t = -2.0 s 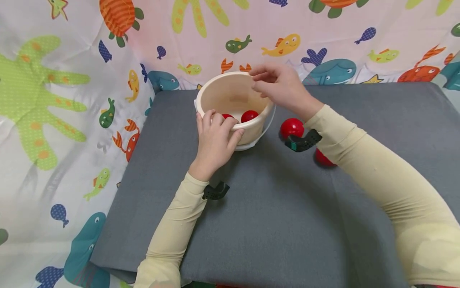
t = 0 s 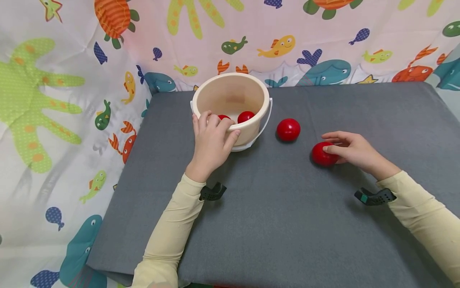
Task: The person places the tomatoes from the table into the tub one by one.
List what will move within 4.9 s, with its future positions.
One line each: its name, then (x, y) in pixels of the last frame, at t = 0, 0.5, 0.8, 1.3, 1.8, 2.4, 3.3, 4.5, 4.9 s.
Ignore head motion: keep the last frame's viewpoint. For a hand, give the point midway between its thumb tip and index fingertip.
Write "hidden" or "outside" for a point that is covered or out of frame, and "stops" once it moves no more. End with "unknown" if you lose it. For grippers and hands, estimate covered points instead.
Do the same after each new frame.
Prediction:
red tomato: (325, 154) (325, 154) (325, 154) (326, 151) (332, 121) (307, 76) (249, 74) (224, 104) (225, 106)
right hand: (325, 143) (324, 144) (325, 145) (325, 142) (330, 110) (306, 64) (246, 62) (220, 96) (222, 98)

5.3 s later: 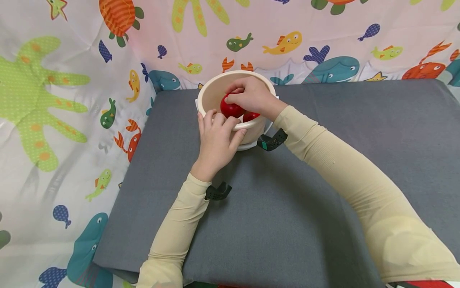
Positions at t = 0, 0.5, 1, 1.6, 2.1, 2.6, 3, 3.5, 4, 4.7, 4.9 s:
red tomato: (232, 105) (238, 111) (249, 116) stops
red tomato: (294, 129) (294, 129) (294, 129) (294, 129) (294, 129) (294, 129) (292, 128) (292, 128) (292, 128) (302, 95) (297, 79)
right hand: (229, 97) (230, 97) (240, 83) (324, 72) (317, 102) (302, 119) (292, 123) (291, 125) (291, 123) (300, 88) (295, 73)

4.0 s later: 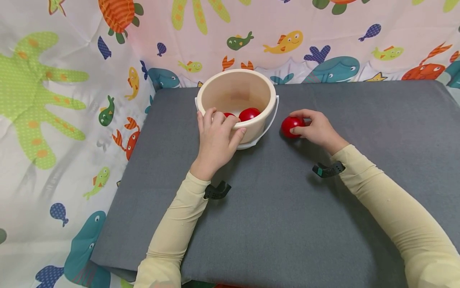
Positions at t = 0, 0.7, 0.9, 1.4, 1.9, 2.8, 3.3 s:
red tomato: (293, 127) (303, 95) (299, 78) (262, 71) (243, 85) (233, 106) (234, 106)
right hand: (291, 122) (300, 88) (296, 72) (261, 67) (242, 79) (232, 102) (232, 100)

